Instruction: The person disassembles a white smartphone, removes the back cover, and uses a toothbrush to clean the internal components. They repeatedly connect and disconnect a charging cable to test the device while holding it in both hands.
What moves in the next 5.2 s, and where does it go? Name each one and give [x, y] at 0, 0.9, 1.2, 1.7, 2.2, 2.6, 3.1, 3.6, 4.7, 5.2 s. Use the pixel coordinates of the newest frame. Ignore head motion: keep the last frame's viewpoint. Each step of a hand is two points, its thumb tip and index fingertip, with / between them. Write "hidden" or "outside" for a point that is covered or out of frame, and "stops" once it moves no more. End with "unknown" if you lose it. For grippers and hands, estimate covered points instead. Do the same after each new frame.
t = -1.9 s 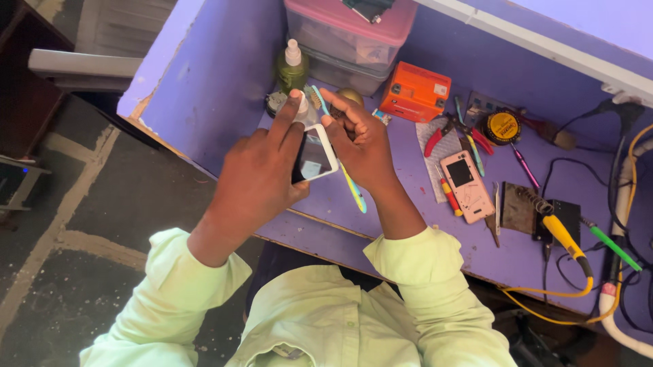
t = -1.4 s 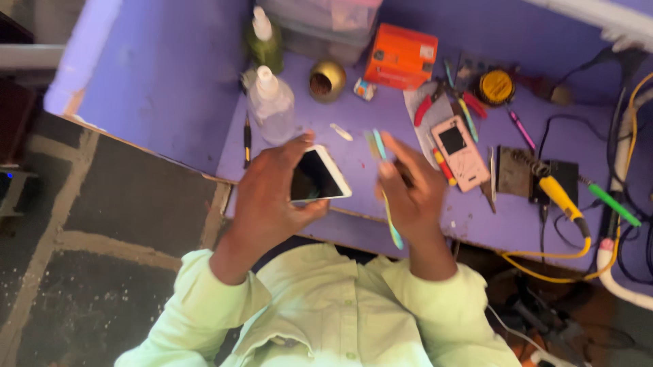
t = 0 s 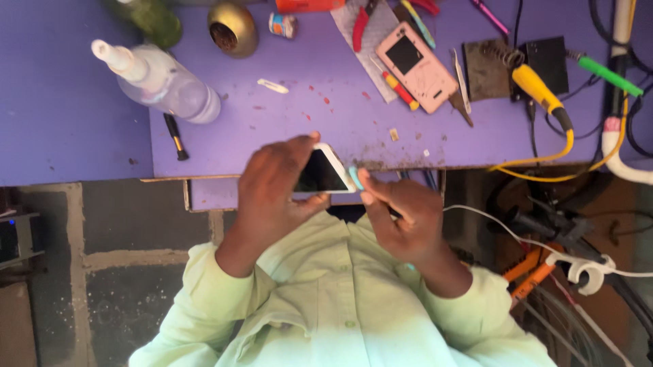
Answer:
white smartphone: [321, 171] [336, 182] [324, 168] [349, 186] [319, 177] [334, 187] [343, 188] [321, 186] [318, 177] [332, 185]
blue and yellow toothbrush: [380, 214] [379, 209] [404, 205] [390, 209] [386, 215] [378, 209] [382, 205] [384, 184] [215, 72] [215, 72]
white charging cable: [518, 238] [518, 238] [518, 238] [518, 238] [518, 238] [518, 238] [518, 238] [518, 238] [518, 238] [539, 252]
left hand: [325, 193]/[319, 134] [332, 201]/[330, 146] [326, 188]/[318, 129] [341, 204]/[344, 147] [328, 195]/[323, 138] [334, 204]/[334, 147] [340, 208]/[341, 150] [327, 200]/[318, 149] [341, 185]/[311, 140] [339, 200]/[321, 150]
right hand: [365, 183]/[364, 162] [369, 191]/[369, 171] [393, 200]/[395, 183] [379, 188]/[381, 168] [379, 196]/[378, 178] [368, 195]/[367, 175] [378, 193]/[374, 169] [368, 151]/[371, 142] [423, 214]/[446, 203] [437, 221]/[444, 212]

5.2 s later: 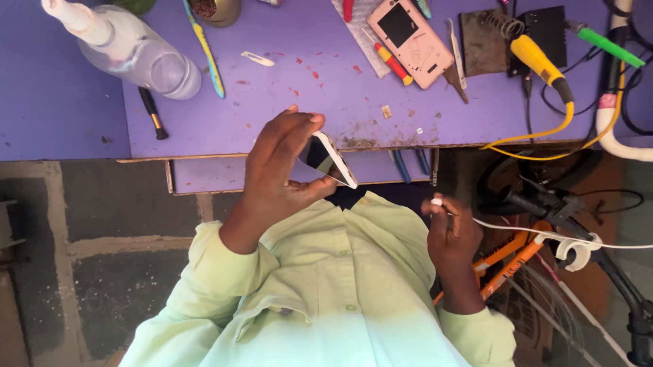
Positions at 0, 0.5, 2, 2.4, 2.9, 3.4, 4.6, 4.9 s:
white smartphone: [326, 158] [340, 173] [314, 127] [315, 115] [324, 94] [326, 84] [322, 69] [322, 64]
white charging cable: [531, 230] [510, 263] [530, 240] [523, 243] [529, 240] [528, 246] [553, 258] [550, 249]
left hand: [334, 175]/[316, 120] [343, 184]/[334, 138] [313, 156]/[340, 100] [325, 131]/[354, 104] [330, 117]/[357, 102] [326, 111]/[351, 89] [285, 51]/[281, 22] [288, 48]/[283, 18]
right hand: [431, 202]/[438, 193] [386, 186]/[398, 182] [368, 147]/[370, 144] [369, 154]/[362, 159] [373, 148]/[363, 148] [366, 135]/[359, 139] [378, 108]/[374, 106] [377, 105]/[374, 103]

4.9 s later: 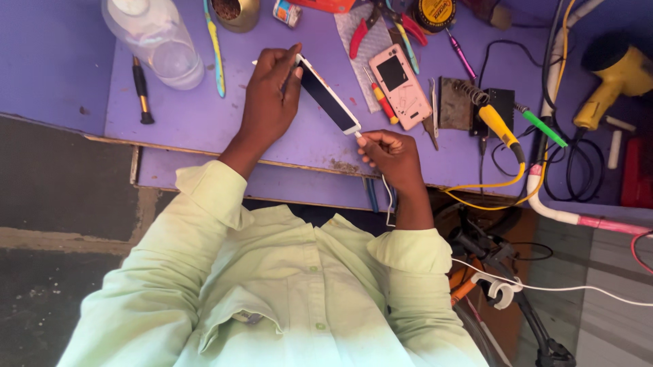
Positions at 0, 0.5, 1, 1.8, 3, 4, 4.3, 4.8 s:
white charging cable: [510, 282] [499, 274] [504, 276] [497, 288] [492, 288] [481, 274] [477, 272] [483, 274]
left hand: [299, 73]/[300, 46] [306, 74]/[300, 51] [289, 56]/[297, 59] [292, 47]/[297, 52] [291, 45]/[296, 53] [299, 47]/[293, 56] stops
right hand: [362, 141]/[358, 139] [363, 137]/[362, 132] [362, 138]/[364, 132] [362, 137]/[364, 129] [362, 134]/[363, 128] stops

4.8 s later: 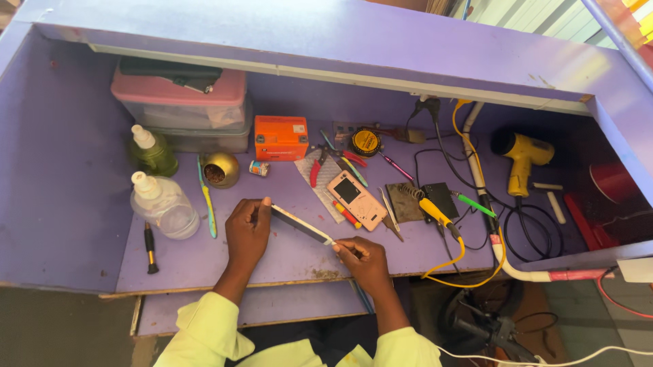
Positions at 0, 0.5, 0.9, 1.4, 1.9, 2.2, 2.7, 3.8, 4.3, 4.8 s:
white charging cable: [490, 359] [460, 347] [439, 334] [430, 332] [436, 336] [437, 337] [437, 336] [455, 347] [469, 347] [475, 348]

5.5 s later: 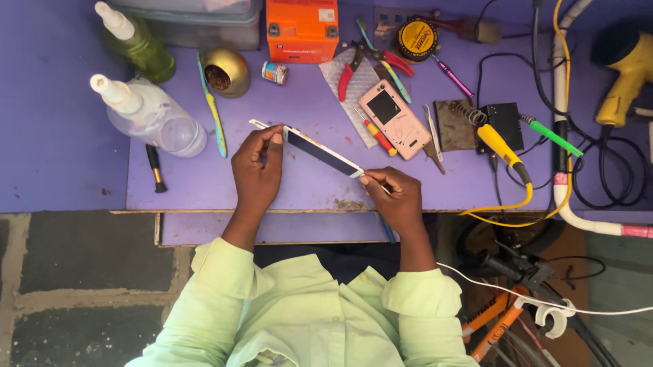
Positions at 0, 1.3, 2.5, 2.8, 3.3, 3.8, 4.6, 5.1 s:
white charging cable: [500, 288] [502, 289] [498, 289] [500, 296] [506, 300] [513, 310] stops
left hand: [279, 136]/[281, 127] [287, 139]/[283, 135] [279, 140]/[284, 132] [279, 142]/[285, 134] [284, 149]/[285, 141] [314, 132]/[299, 138] [305, 124]/[296, 136] [302, 128]/[299, 128]

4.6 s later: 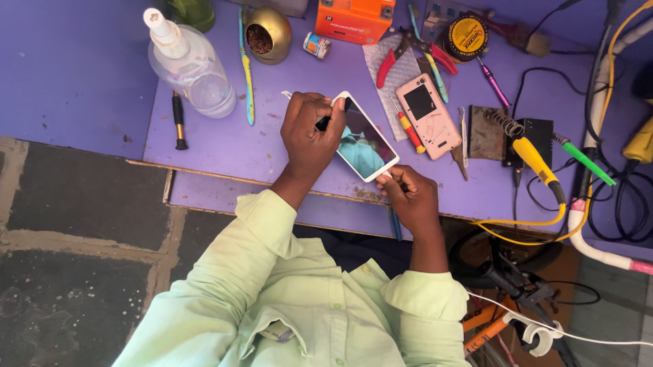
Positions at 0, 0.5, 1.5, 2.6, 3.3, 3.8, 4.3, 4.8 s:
white smartphone: [360, 138] [361, 137] [363, 136] [371, 132] [357, 142] [345, 154] stops
white charging cable: [515, 314] [515, 317] [516, 321] [507, 303] [508, 303] [507, 301] [510, 304] [513, 305]
left hand: [342, 100]/[330, 111] [339, 103]/[334, 103] [345, 103]/[339, 89] [324, 105]/[327, 96] [321, 113]/[321, 110] [319, 146]/[302, 130] [311, 152]/[304, 136] [318, 176]/[304, 131]
right hand: [381, 177]/[381, 173] [384, 176]/[383, 170] [384, 175]/[382, 170] [392, 169]/[396, 165] [390, 175]/[392, 167] [382, 182]/[387, 173] [385, 188]/[388, 178] [389, 193]/[400, 174]

